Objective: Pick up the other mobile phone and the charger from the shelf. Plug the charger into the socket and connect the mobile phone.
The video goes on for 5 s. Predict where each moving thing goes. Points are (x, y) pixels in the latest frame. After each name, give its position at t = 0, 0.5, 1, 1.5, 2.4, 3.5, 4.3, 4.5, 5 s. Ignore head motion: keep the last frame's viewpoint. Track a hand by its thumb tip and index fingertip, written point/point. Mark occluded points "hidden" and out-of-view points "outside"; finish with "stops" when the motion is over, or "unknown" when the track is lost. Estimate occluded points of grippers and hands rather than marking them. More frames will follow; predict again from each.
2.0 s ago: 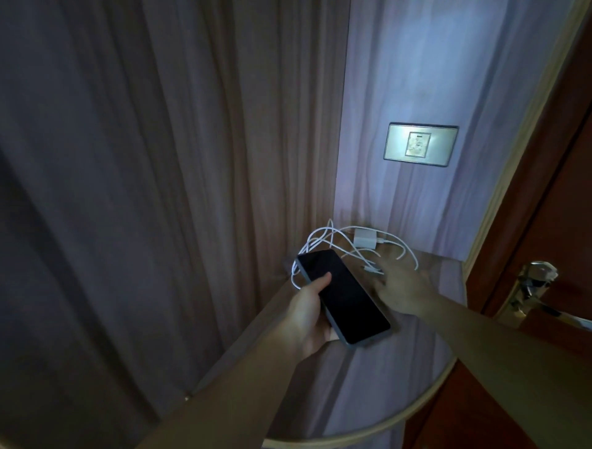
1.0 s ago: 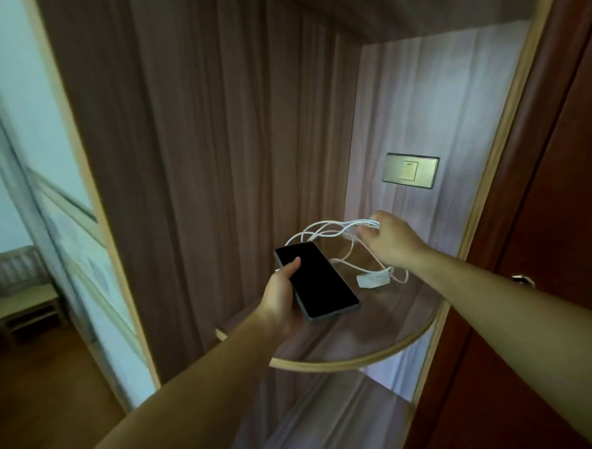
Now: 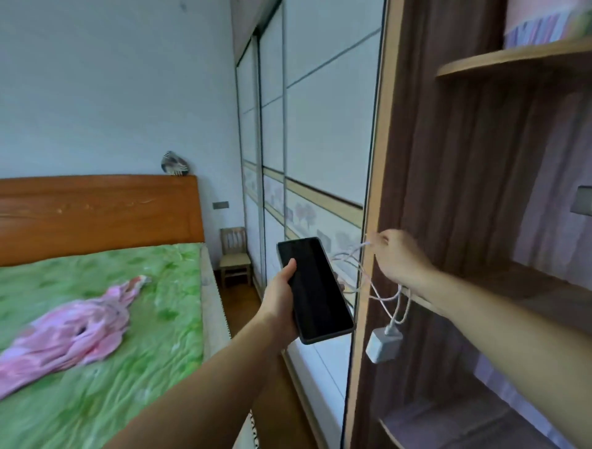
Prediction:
black smartphone: (315, 289) (26, 386) outside hidden hidden hidden hidden hidden outside
white charger with tangled cable: (384, 344) (136, 432) outside hidden hidden hidden hidden hidden outside
left hand: (294, 261)/(327, 275) outside/(45, 361) outside unknown
right hand: (369, 229)/(373, 255) (126, 315)/(130, 325) outside unknown

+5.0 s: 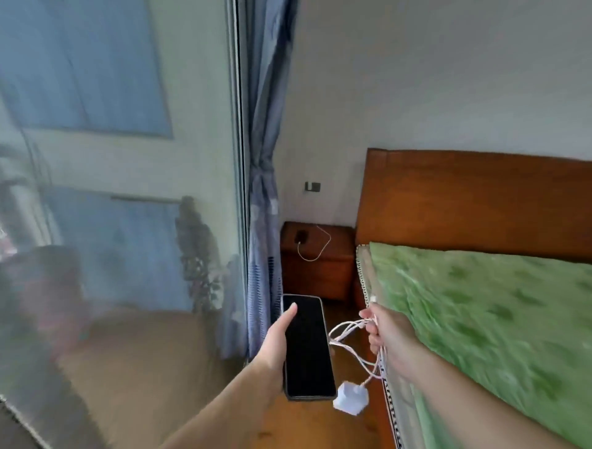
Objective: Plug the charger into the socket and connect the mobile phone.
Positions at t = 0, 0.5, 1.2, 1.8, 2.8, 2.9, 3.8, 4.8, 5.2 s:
black smartphone: (308, 347) (316, 246) (330, 197) (330, 192) (332, 195) (332, 195) (328, 216) (339, 259) (338, 261)
white charger with tangled cable: (352, 397) (357, 274) (360, 212) (344, 195) (346, 191) (345, 191) (355, 203) (346, 210) (345, 210)
left hand: (302, 308)/(319, 333) (317, 212)/(324, 231) (333, 171)/(338, 184) (331, 177)/(330, 181) (335, 180)/(332, 183) (335, 180)/(333, 183) (333, 199)/(331, 198) (338, 240)/(336, 240) (338, 241)/(334, 243)
right hand: (370, 305)/(358, 317) (358, 215)/(350, 220) (360, 180)/(355, 184) (347, 182)/(344, 185) (343, 182)/(343, 183) (343, 183)/(343, 184) (352, 197)/(349, 194) (350, 203)/(347, 202) (350, 204)/(346, 202)

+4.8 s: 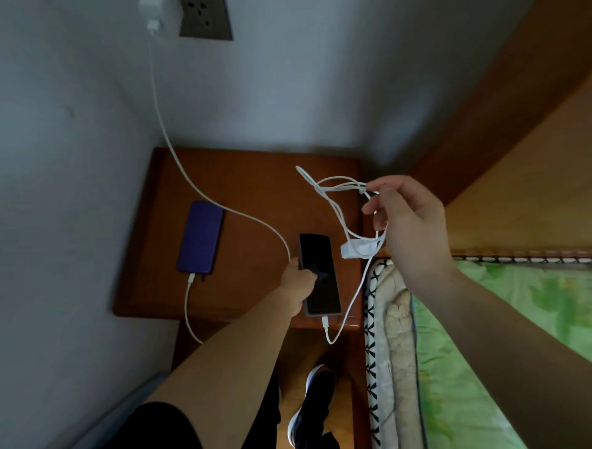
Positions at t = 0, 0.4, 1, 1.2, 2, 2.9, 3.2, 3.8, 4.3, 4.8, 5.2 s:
white charger with tangled cable: (359, 248) (352, 243) (342, 228) (342, 215) (323, 97) outside (208, 4) (195, 30) (192, 18) stops
left hand: (315, 276)/(311, 258) (316, 272)/(305, 259) (323, 221)/(341, 248) (331, 212)/(344, 220) (326, 115)/(309, 82) (189, 9)/(214, 19) outside (186, 34)/(195, 65) (182, 13)/(189, 47) (186, 5)/(191, 37) (184, 8)/(192, 46)
right hand: (386, 189)/(367, 188) (382, 187)/(363, 184) (370, 175)/(349, 172) (370, 205)/(352, 189) (389, 133)/(382, 145) outside (196, 11)/(203, 34) (187, 30)/(185, 55) (185, 17)/(185, 50) (182, 17)/(188, 53) (181, 19)/(183, 50)

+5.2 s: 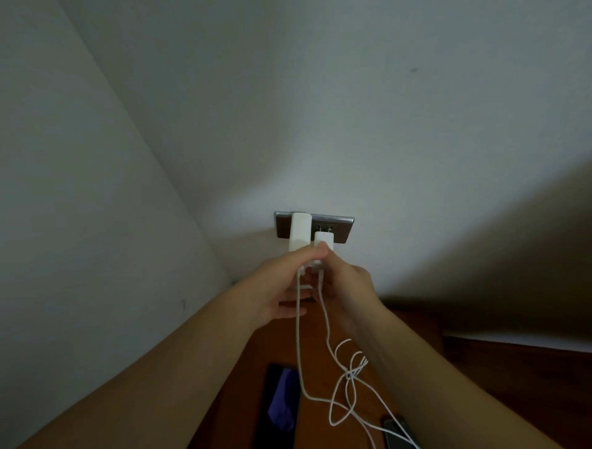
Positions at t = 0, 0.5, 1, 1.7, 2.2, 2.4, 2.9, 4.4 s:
left hand: (330, 251)/(318, 262) (327, 257)/(317, 257) (324, 259)/(310, 251) (327, 258)/(315, 251) (323, 261)/(312, 251) (325, 261)/(314, 252) (321, 259)/(308, 247) (326, 258)/(307, 245)
right hand: (316, 246)/(308, 263) (318, 243)/(309, 262) (316, 243)/(309, 259) (318, 244)/(311, 256) (315, 243)/(306, 256) (315, 244)/(305, 256) (313, 244)/(306, 255) (315, 232)/(310, 251)

